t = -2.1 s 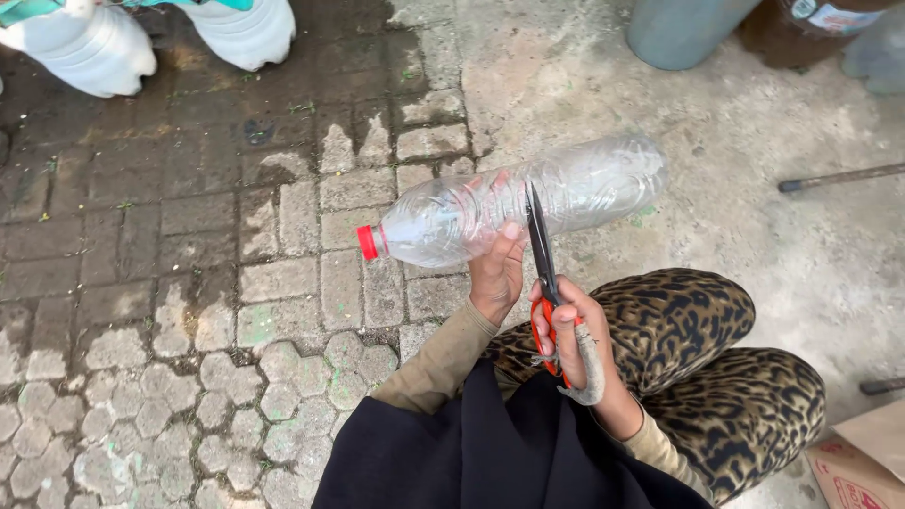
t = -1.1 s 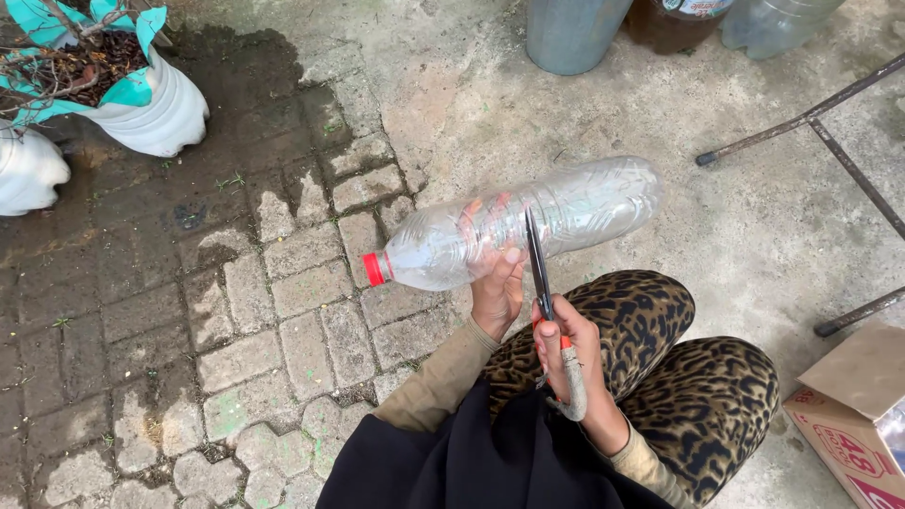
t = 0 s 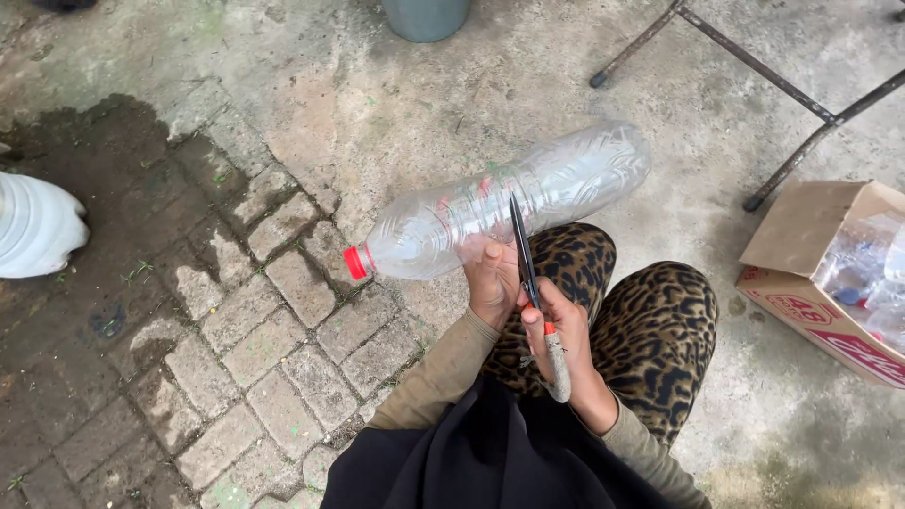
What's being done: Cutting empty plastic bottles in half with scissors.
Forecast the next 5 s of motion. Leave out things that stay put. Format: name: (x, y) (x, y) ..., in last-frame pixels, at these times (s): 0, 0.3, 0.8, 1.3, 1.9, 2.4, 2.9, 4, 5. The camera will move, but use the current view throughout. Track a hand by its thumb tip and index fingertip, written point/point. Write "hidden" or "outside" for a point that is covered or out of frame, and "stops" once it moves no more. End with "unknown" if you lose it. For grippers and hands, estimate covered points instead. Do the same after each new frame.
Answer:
clear plastic bottle with red cap: (501, 204) (511, 196) (514, 197) (516, 197) (526, 203) (568, 215) (621, 276) (659, 290) (653, 283)
red-handled scissors: (536, 301) (532, 300) (534, 297) (544, 299) (551, 303) (587, 322) (632, 379) (666, 410) (661, 393)
left hand: (497, 248)/(449, 196) (505, 225)/(460, 184) (508, 223)/(464, 182) (517, 230)/(471, 180) (531, 237)/(488, 183) (558, 264)/(525, 190) (507, 293)/(555, 236) (598, 335)/(668, 254) (602, 336)/(686, 251)
right hand: (520, 308)/(523, 308) (514, 305)/(525, 303) (517, 303)/(527, 303) (531, 309)/(531, 309) (540, 307)/(536, 311) (580, 327)/(568, 332) (635, 384)/(611, 388) (652, 432)/(651, 409) (651, 413)/(650, 406)

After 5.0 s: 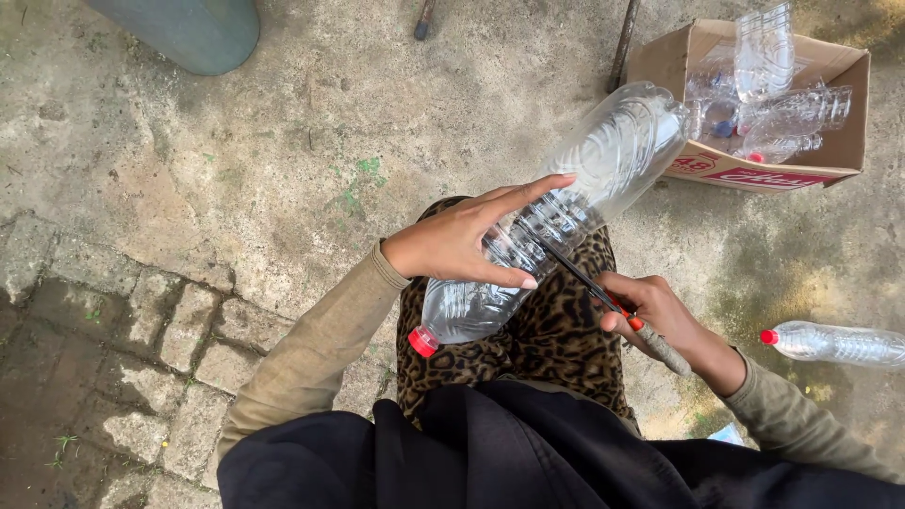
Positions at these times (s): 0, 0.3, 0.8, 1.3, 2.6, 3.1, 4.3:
clear plastic bottle with red cap: (552, 219) (551, 215) (553, 216) (553, 219) (548, 217) (502, 290) (618, 175)
red-handled scissors: (608, 301) (603, 297) (600, 296) (605, 297) (605, 293) (705, 198) (634, 303)
clear plastic bottle bottom half: hidden hidden hidden hidden hidden (635, 177) (746, 188)
left hand: (530, 292)/(566, 174) (530, 291)/(567, 176) (535, 289)/(569, 177) (534, 285)/(577, 180) (535, 279)/(575, 171) (555, 277)/(583, 178) (628, 165)/(611, 131)
right hand: (606, 328)/(605, 314) (599, 328)/(602, 314) (593, 324)/(601, 309) (600, 327)/(606, 311) (590, 321)/(602, 301) (714, 203)/(681, 198) (637, 266)/(662, 253)

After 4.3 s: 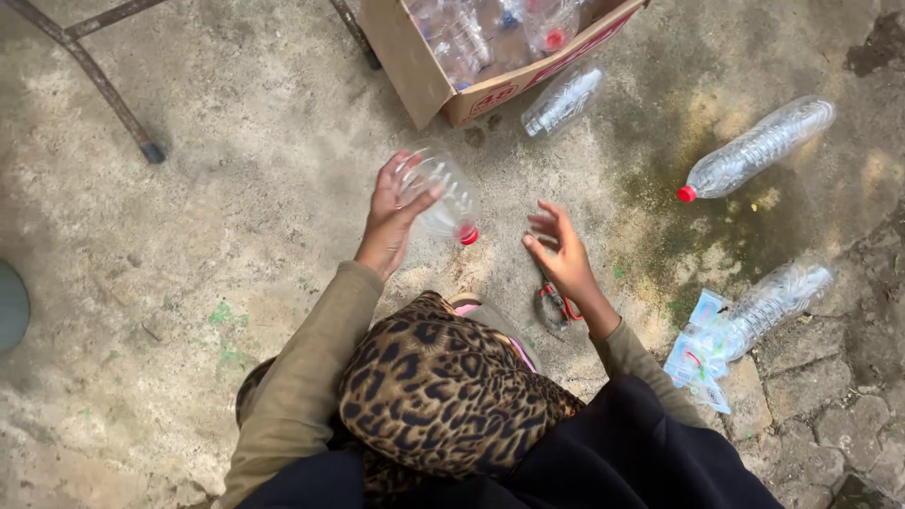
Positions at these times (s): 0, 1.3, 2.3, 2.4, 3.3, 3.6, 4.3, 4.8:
clear plastic bottle with red cap: (436, 195) (402, 195) (341, 177) (316, 166) (254, 158) (332, 158) (343, 207) (344, 293)
red-handled scissors: (553, 300) (553, 300) (553, 300) (553, 300) (553, 300) (553, 263) (586, 261) (585, 377)
cardboard box of bottle pieces: (495, 45) (495, 45) (507, 29) (501, 39) (411, 106) stops
left hand: (432, 191)/(400, 151) (424, 215)/(390, 170) (364, 196)/(325, 149) (346, 189)/(305, 140) (293, 173)/(226, 130) (368, 179)/(301, 131) (374, 234)/(310, 165) (360, 322)/(302, 233)
right hand: (522, 246)/(537, 209) (557, 138)/(577, 91) (493, 106)/(491, 100) (490, 134)/(488, 128) (415, 223)/(413, 191) (547, 277)/(565, 256) (590, 262)/(584, 238) (582, 274)/(561, 152)

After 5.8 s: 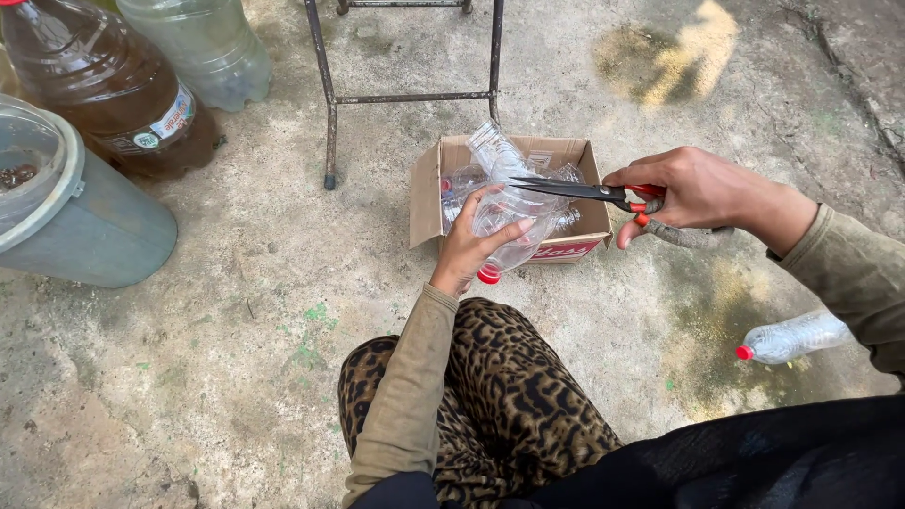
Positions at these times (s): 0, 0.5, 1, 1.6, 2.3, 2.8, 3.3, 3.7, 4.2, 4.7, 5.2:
clear plastic bottle with red cap: (508, 230) (509, 229) (512, 229) (523, 216) (522, 223) (526, 225) (539, 239) (539, 244) (539, 257) (539, 255) (530, 276)
red-handled scissors: (622, 198) (621, 197) (624, 200) (641, 185) (631, 185) (642, 174) (633, 187) (635, 195) (638, 202) (640, 199) (628, 213)
left hand: (525, 230)/(504, 189) (526, 229)/(505, 189) (529, 232)/(508, 191) (534, 249)/(508, 184) (537, 249)/(511, 183) (524, 242)/(514, 184) (520, 251)/(536, 200) (509, 253)/(539, 206) (503, 267)/(551, 221) (498, 261)/(550, 222) (486, 262)/(556, 246)
right hand: (623, 252)/(612, 191) (621, 248)/(615, 194) (624, 245)/(616, 194) (635, 233)/(634, 182) (627, 233)/(628, 183) (636, 219)/(634, 167) (633, 239)/(629, 184) (635, 246)/(627, 193) (638, 259)/(631, 200) (644, 252)/(634, 197) (629, 274)/(615, 214)

